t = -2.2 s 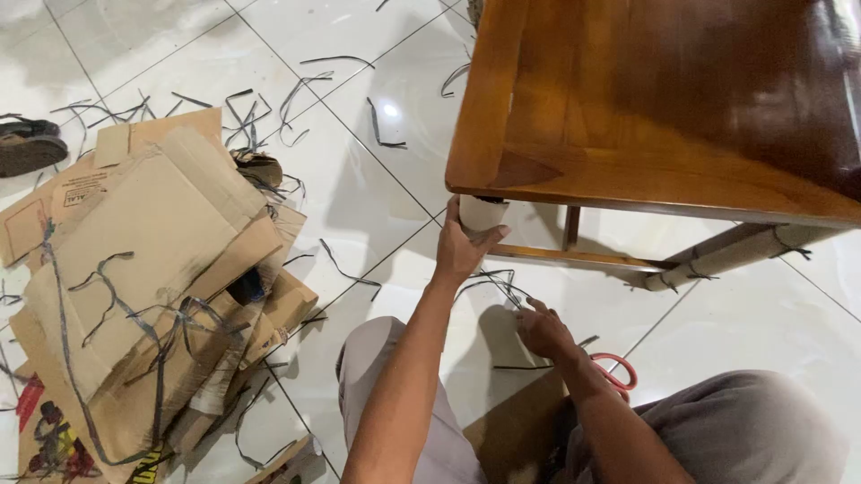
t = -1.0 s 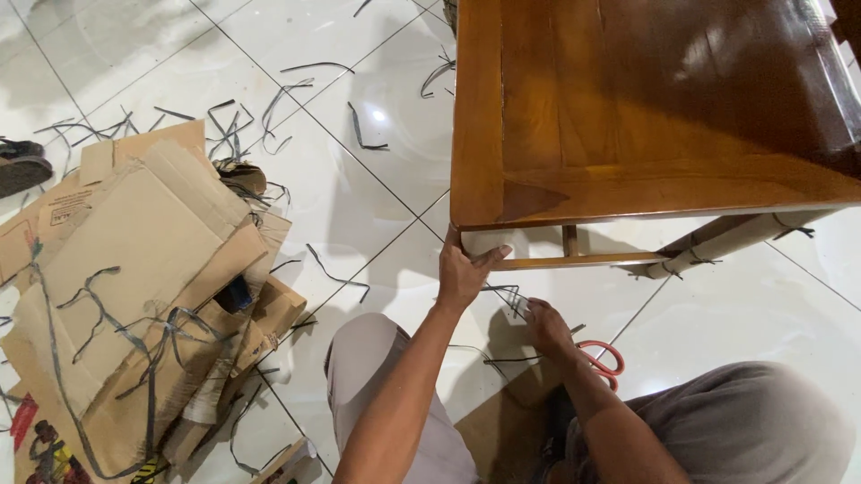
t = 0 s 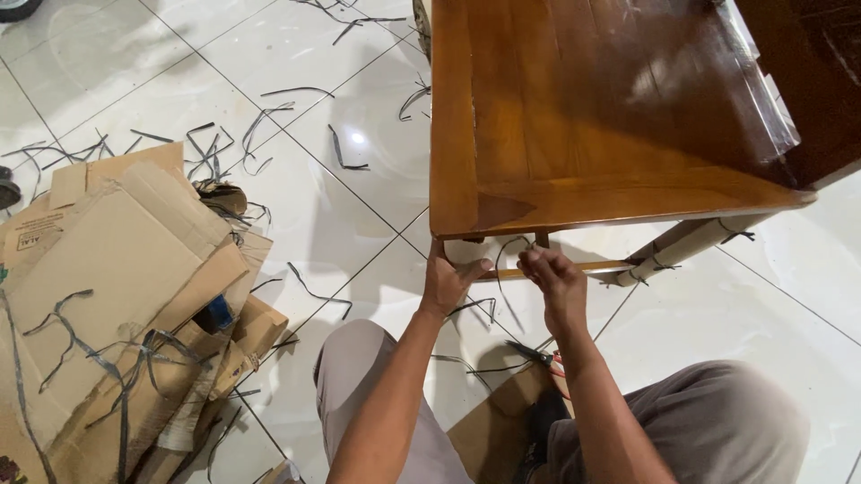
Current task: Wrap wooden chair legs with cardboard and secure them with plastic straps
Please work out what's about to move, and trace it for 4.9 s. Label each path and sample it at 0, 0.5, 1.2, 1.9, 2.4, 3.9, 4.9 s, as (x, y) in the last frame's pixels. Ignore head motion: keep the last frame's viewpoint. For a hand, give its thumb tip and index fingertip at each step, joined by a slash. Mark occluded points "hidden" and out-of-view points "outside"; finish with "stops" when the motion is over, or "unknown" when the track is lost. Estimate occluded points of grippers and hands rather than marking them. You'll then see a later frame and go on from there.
black plastic strap: (503, 255) (505, 258) (510, 271) (503, 269) (495, 274) (461, 275) (463, 273)
left hand: (500, 265)/(465, 222) (489, 248)/(469, 222) (493, 247)/(458, 225) (465, 248)/(456, 224) (439, 226)/(446, 219) (456, 290)/(460, 276) (468, 289)/(477, 281)
right hand: (531, 255)/(532, 255) (499, 225)/(499, 227) (488, 252)/(491, 251) (464, 256)/(484, 250) (462, 254)/(483, 249) (474, 283)/(468, 275) (462, 318)/(460, 331)

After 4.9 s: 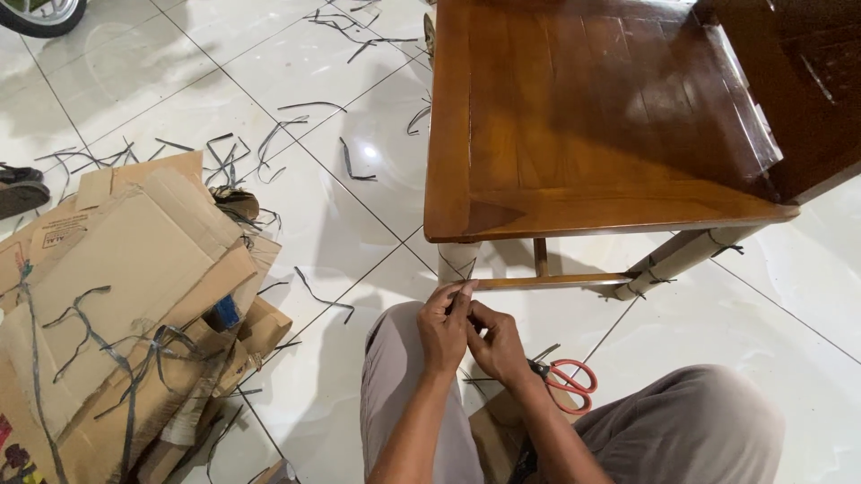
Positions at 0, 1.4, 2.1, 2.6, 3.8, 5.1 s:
black plastic strap: (463, 274) (458, 267) (457, 267) (454, 290) (454, 270) (451, 263)
left hand: (467, 289)/(476, 281) (448, 265)/(453, 268) (446, 260)/(448, 265) (448, 260)/(449, 262) (444, 266)/(447, 269) (451, 268)/(451, 275)
right hand: (461, 317)/(458, 330) (463, 288)/(463, 290) (463, 293)/(461, 294) (450, 266)/(457, 269) (471, 302)/(457, 291) (468, 271)/(459, 266)

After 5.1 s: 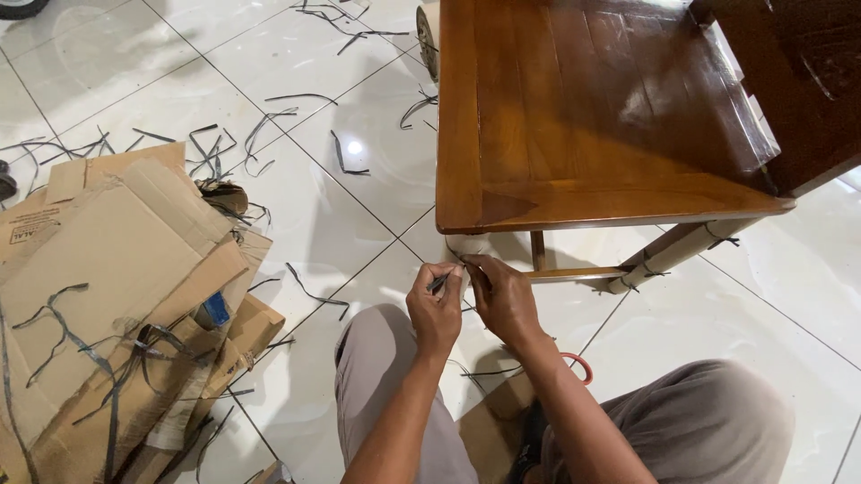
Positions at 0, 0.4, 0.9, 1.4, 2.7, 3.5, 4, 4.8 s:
left hand: (454, 269)/(454, 276) (445, 258)/(456, 265) (443, 264)/(455, 263) (454, 279)/(461, 272) (427, 243)/(433, 253) (438, 246)/(427, 241) (456, 250)/(442, 238) (448, 251)/(447, 251)

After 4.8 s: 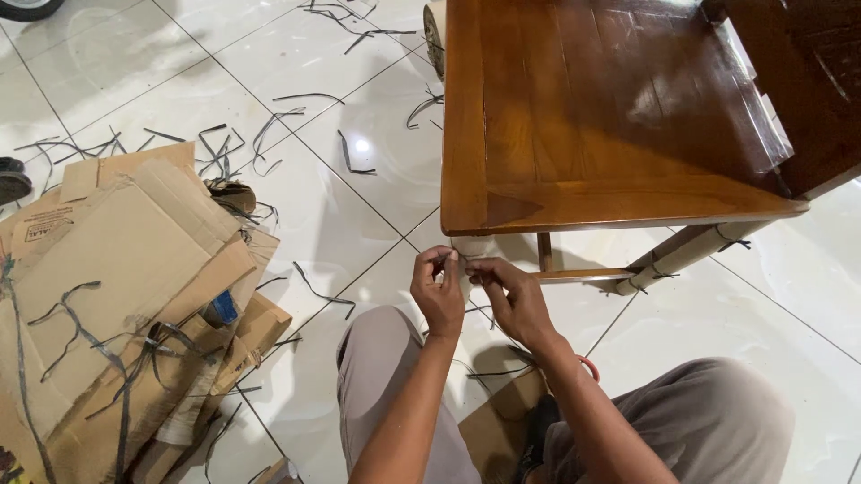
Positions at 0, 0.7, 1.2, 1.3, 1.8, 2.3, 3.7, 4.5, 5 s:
left hand: (453, 251)/(452, 251) (458, 256)/(461, 255) (452, 256)/(457, 258) (452, 257)/(458, 258) (450, 261)/(448, 260) (451, 262)/(456, 267) (429, 226)/(433, 229) (454, 247)/(433, 240) (472, 263)/(444, 241)
right hand: (485, 279)/(466, 271) (463, 267)/(454, 269) (470, 268)/(471, 264) (472, 267)/(467, 266) (467, 270)/(464, 269) (464, 274)/(467, 277) (466, 278)/(461, 276) (498, 284)/(487, 280) (503, 298)/(492, 295)

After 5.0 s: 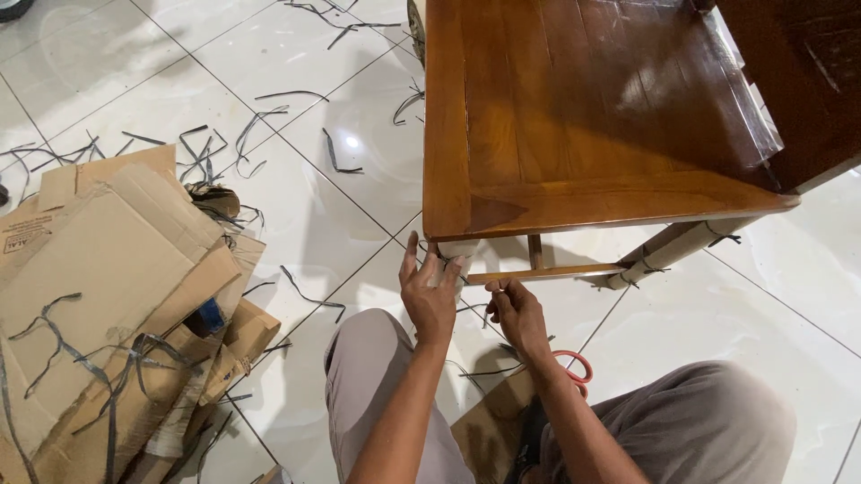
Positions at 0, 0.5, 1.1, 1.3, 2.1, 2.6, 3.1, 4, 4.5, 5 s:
rolled cardboard sleeve: (455, 255) (460, 263) (449, 269) (447, 272) (433, 273) stops
left hand: (465, 260)/(436, 238) (479, 260)/(441, 233) (476, 278)/(441, 258) (472, 283)/(441, 266) (453, 311)/(424, 297) (420, 349)/(409, 338) (378, 404)/(376, 404) (342, 434)/(336, 429) (252, 394)/(245, 394) (224, 377)/(222, 373)
right hand: (497, 294)/(486, 291) (497, 311)/(489, 305) (497, 330)/(489, 326) (500, 336)/(491, 331) (477, 346)/(474, 342) (436, 364)/(431, 360) (391, 408)/(386, 401) (356, 445)/(352, 438) (305, 424)/(304, 416) (211, 357)/(207, 348)

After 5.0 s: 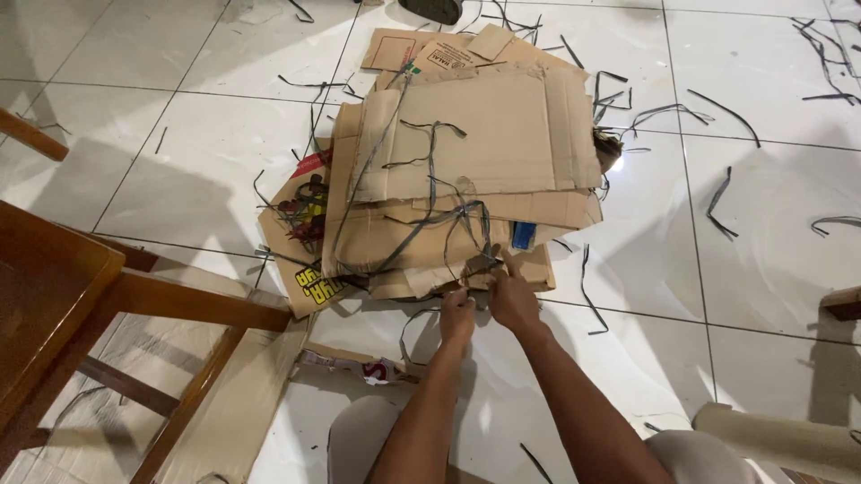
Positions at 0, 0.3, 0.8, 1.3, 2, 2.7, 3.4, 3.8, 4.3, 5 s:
thin curved black plastic strap: (409, 320) (409, 320) (426, 314) (426, 313) (550, 326) (611, 397) (636, 452) stops
crumpled gray-black plastic strap: (479, 235) (485, 241) (490, 252) (497, 286) (590, 426) (689, 472) outside (816, 471) (761, 426) (723, 421)
left hand: (473, 296)/(467, 289) (480, 290)/(473, 283) (477, 304)/(482, 310) (485, 308)/(486, 311) (586, 384)/(577, 384) outside (703, 421)/(694, 379) (736, 425)/(732, 374) (737, 414)/(770, 343) (668, 375)/(664, 381)
right hand: (495, 283)/(494, 272) (501, 289)/(496, 278) (508, 287)/(503, 278) (498, 314)/(494, 304) (586, 441)/(580, 435) (676, 466)/(666, 468) outside (813, 453)/(809, 466) (755, 391)/(749, 404) (745, 418)/(729, 415)

